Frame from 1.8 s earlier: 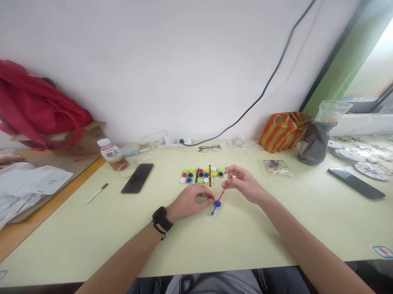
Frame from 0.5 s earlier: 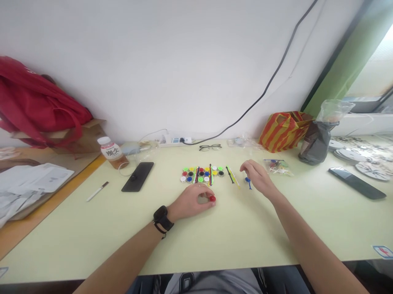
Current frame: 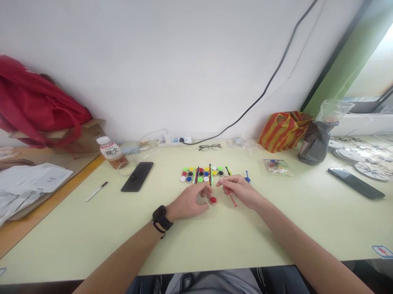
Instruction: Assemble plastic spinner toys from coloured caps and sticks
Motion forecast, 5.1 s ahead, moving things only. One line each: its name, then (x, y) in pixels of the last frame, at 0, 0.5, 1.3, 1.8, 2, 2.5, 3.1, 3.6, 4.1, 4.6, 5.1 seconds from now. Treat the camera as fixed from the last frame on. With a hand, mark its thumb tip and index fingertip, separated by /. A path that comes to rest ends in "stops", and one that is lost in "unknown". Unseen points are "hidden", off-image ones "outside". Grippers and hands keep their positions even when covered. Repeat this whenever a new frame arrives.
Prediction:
red arrow stick: (232, 198) (217, 200) stops
yellow arrow stick: (230, 171) (230, 171) (230, 171) (230, 171) (230, 171) (230, 171) (230, 171) (230, 171) (230, 177) (231, 183) (228, 185)
left hand: (206, 205)/(214, 196) (210, 194)/(214, 194) (217, 205)/(215, 199) (216, 204)/(214, 204) (218, 208)/(214, 205) (203, 184)/(205, 183) (194, 177)/(195, 177) (197, 180)/(198, 180) (199, 181)/(201, 182) (207, 190)/(209, 188) (214, 199)/(215, 200)
right hand: (220, 180)/(218, 187) (217, 185)/(217, 192) (217, 198)/(216, 195) (217, 196)/(218, 196) (217, 197)/(218, 197) (230, 184)/(245, 203) (234, 189)/(231, 186) (233, 189)/(230, 183) (236, 182)/(232, 178) (239, 182)/(233, 183) (237, 185)/(229, 183)

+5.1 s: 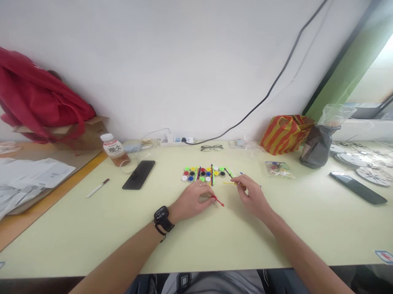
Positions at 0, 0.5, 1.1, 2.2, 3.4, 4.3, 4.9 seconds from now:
red cap: (214, 198) (221, 205) (248, 183) hidden (251, 179) stops
red arrow stick: (216, 199) (222, 204) (247, 180) (246, 176) (252, 178) stops
yellow arrow stick: (232, 184) (226, 199) (251, 179) (250, 175) (219, 195) (228, 186) (219, 200)
yellow cap: (217, 173) (217, 173) (217, 173) (217, 173) (217, 173) (217, 173) (213, 201)
left hand: (216, 199)/(217, 200) (218, 205)/(226, 204) (215, 200)/(218, 188) (215, 201)/(218, 192) (220, 202)/(216, 201) (218, 204)/(216, 207) (217, 207)/(215, 202)
right hand: (239, 186)/(231, 183) (225, 205)/(222, 204) (249, 181)/(251, 186) (248, 177)/(250, 178) (225, 196)/(216, 188) (224, 191)/(222, 185) (224, 196)/(236, 205)

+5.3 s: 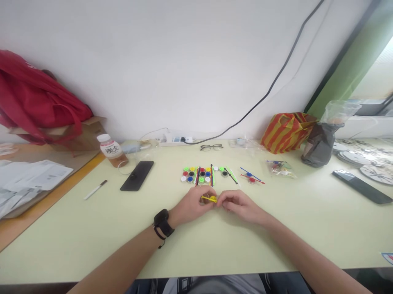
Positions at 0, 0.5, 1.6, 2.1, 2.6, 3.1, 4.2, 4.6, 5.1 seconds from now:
yellow arrow stick: (211, 198) (211, 201) (218, 198) (218, 196) (219, 202) (219, 199) (240, 184) (253, 179) (254, 181)
yellow cap: (213, 198) (215, 199) (218, 195) (218, 195) (220, 197) (217, 194) (240, 184) (253, 180) (253, 181)
left hand: (217, 203)/(217, 202) (219, 204)/(221, 202) (220, 201)/(219, 195) (218, 200)/(216, 192) (220, 203)/(218, 195) (217, 199)/(215, 192) (220, 199)/(218, 199) stops
right hand: (223, 205)/(220, 209) (221, 201)/(221, 204) (229, 190)/(227, 175) (232, 193)/(236, 209) (222, 201)/(222, 196) (227, 197)/(237, 214) (242, 187)/(247, 192) (256, 185)/(258, 187) (233, 191)/(227, 182)

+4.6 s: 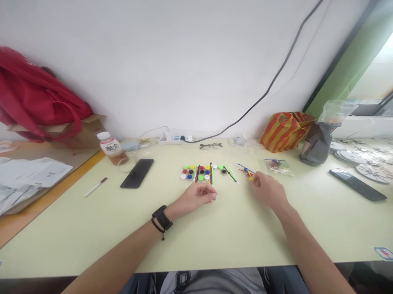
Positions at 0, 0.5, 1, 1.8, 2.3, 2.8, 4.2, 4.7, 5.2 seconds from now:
black arrow stick: (230, 174) (228, 171) (227, 182) (222, 188) (220, 181) (231, 170) (221, 193) (220, 197) (217, 198)
black cap: (224, 171) (224, 171) (224, 171) (224, 171) (224, 171) (224, 171) (213, 195) (215, 196) (216, 196)
left hand: (218, 196)/(217, 198) (219, 198)/(217, 199) (218, 196)/(216, 198) (217, 196)/(217, 199) (211, 188)/(209, 191) (210, 188)/(209, 191) (220, 201)/(215, 197) (223, 203)/(222, 198) (221, 203)/(221, 198)
right hand: (254, 182)/(256, 184) (231, 189)/(226, 180) (233, 187)/(226, 187) (228, 190)/(220, 192) (233, 183)/(229, 188) (238, 180)/(232, 179) (226, 198)/(221, 198) (222, 197)/(218, 198) (222, 201)/(223, 201)

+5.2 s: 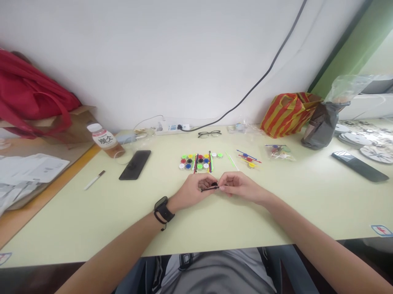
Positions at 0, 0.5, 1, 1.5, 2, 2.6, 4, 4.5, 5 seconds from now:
black arrow stick: (212, 188) (215, 188) (213, 185) (217, 185) (216, 187) (217, 192) (218, 182) stops
left hand: (220, 191)/(220, 187) (221, 197)/(220, 187) (219, 188)/(219, 183) (219, 191)/(221, 185) (217, 192)/(216, 190) (220, 192)/(220, 189) (217, 184)/(215, 178) (217, 184)/(215, 179) (218, 187)/(215, 182)
right hand: (220, 189)/(222, 189) (221, 189)/(221, 187) (221, 187)/(221, 187) (220, 189)/(220, 188) (220, 187)/(220, 187) (223, 182)/(221, 180) (223, 181)/(222, 177) (220, 186)/(225, 192) (220, 188)/(225, 193)

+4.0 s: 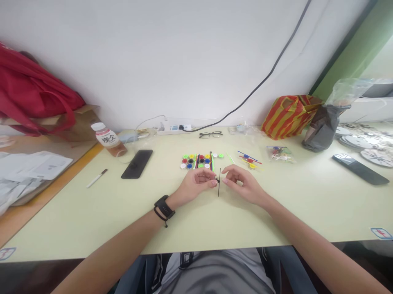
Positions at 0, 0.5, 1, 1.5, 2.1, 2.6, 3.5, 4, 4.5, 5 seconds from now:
black arrow stick: (219, 182) (220, 182) (221, 183) (226, 171) (246, 163) (244, 160) (246, 161) stops
black cap: (218, 180) (218, 181) (219, 183) (228, 173) (246, 163) hidden hidden hidden hidden (246, 163)
white arrow stick: (234, 160) (234, 160) (234, 160) (234, 160) (234, 160) (234, 160) (232, 161) (227, 161) stops
left hand: (218, 184)/(216, 178) (218, 184)/(216, 179) (219, 187)/(216, 182) (221, 187)/(219, 184) (220, 189)/(218, 189) (220, 190)/(218, 190) (221, 190)/(219, 191) stops
right hand: (224, 181)/(222, 177) (220, 185)/(225, 192) (221, 188)/(225, 193) (230, 173)/(233, 179) (248, 162)/(249, 164) (241, 169)/(237, 167) (239, 169)/(238, 169) (239, 172)/(229, 170) (236, 170)/(226, 167) (236, 176)/(222, 164)

